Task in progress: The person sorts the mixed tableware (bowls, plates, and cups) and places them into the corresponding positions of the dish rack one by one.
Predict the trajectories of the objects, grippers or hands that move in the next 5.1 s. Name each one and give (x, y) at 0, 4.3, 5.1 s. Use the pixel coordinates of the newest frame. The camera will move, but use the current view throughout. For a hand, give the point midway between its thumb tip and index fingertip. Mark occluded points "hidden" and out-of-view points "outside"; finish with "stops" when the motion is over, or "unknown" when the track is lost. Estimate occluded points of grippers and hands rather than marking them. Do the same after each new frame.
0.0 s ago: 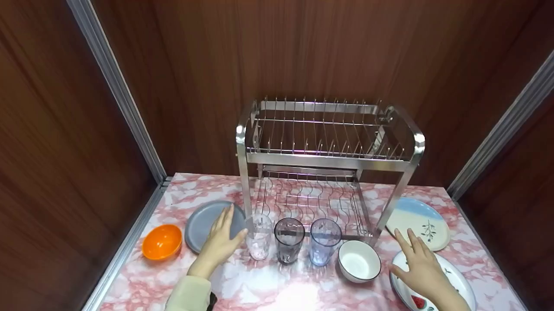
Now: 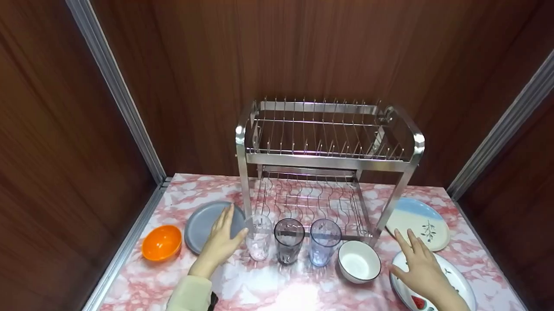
white plate with watermelon pattern: (434, 285) (417, 246) (405, 223)
left hand: (244, 213) (255, 184) (254, 183)
right hand: (394, 244) (449, 271) (444, 243)

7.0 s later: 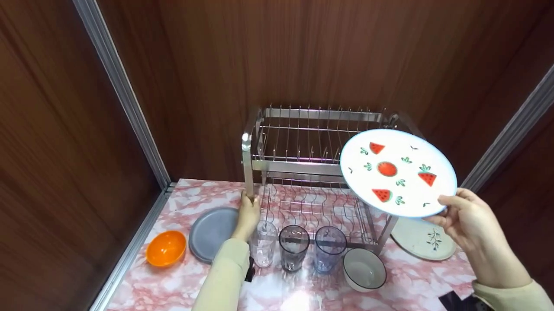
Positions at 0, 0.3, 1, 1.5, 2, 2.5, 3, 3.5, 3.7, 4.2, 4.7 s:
white plate with watermelon pattern: (398, 174) (396, 161) (400, 135) (407, 126) (410, 121) (415, 114) (415, 110) (412, 111) (409, 110) (403, 110) (397, 114)
right hand: (443, 190) (442, 175) (443, 147) (447, 136) (449, 131) (452, 124) (451, 117) (445, 114) (443, 112) (438, 108) (427, 108)

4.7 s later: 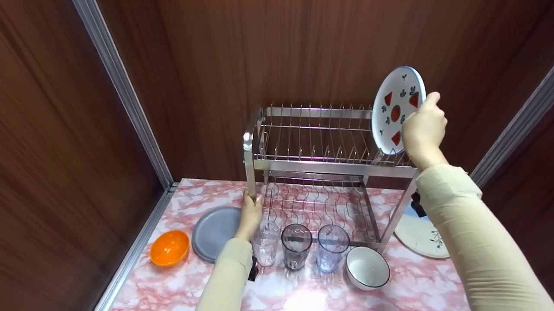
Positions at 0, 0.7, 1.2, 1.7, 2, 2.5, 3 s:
right hand: (429, 105) (424, 111) (427, 115) (429, 116) (428, 118) (424, 124) (440, 128)

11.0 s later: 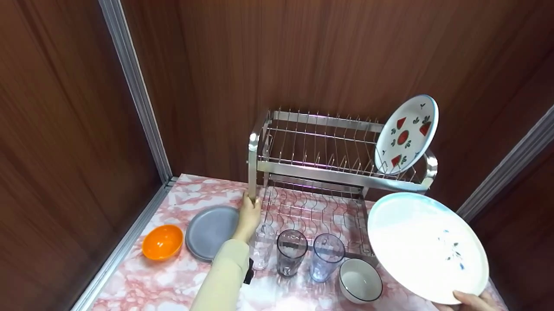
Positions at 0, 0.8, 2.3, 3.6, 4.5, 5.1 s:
blue and cream plate with leaf sprig: (428, 248) (407, 212) (405, 130) (411, 116) (399, 124) (393, 129)
right hand: (453, 280) (444, 233) (440, 144) (443, 132) (428, 127) (418, 130)

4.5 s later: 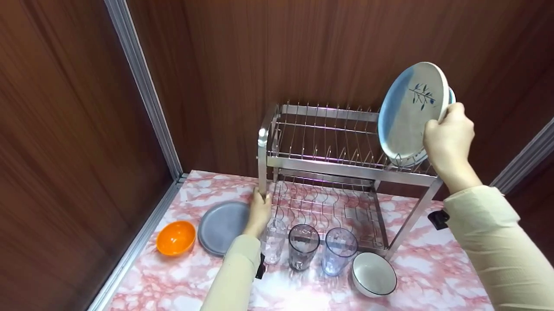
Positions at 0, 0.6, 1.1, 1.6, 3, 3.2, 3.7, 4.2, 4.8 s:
blue and cream plate with leaf sprig: (414, 114) (407, 120) stops
right hand: (445, 117) (435, 121) (433, 121) (430, 125) (436, 141) (455, 158) (441, 199) (415, 198) (413, 207)

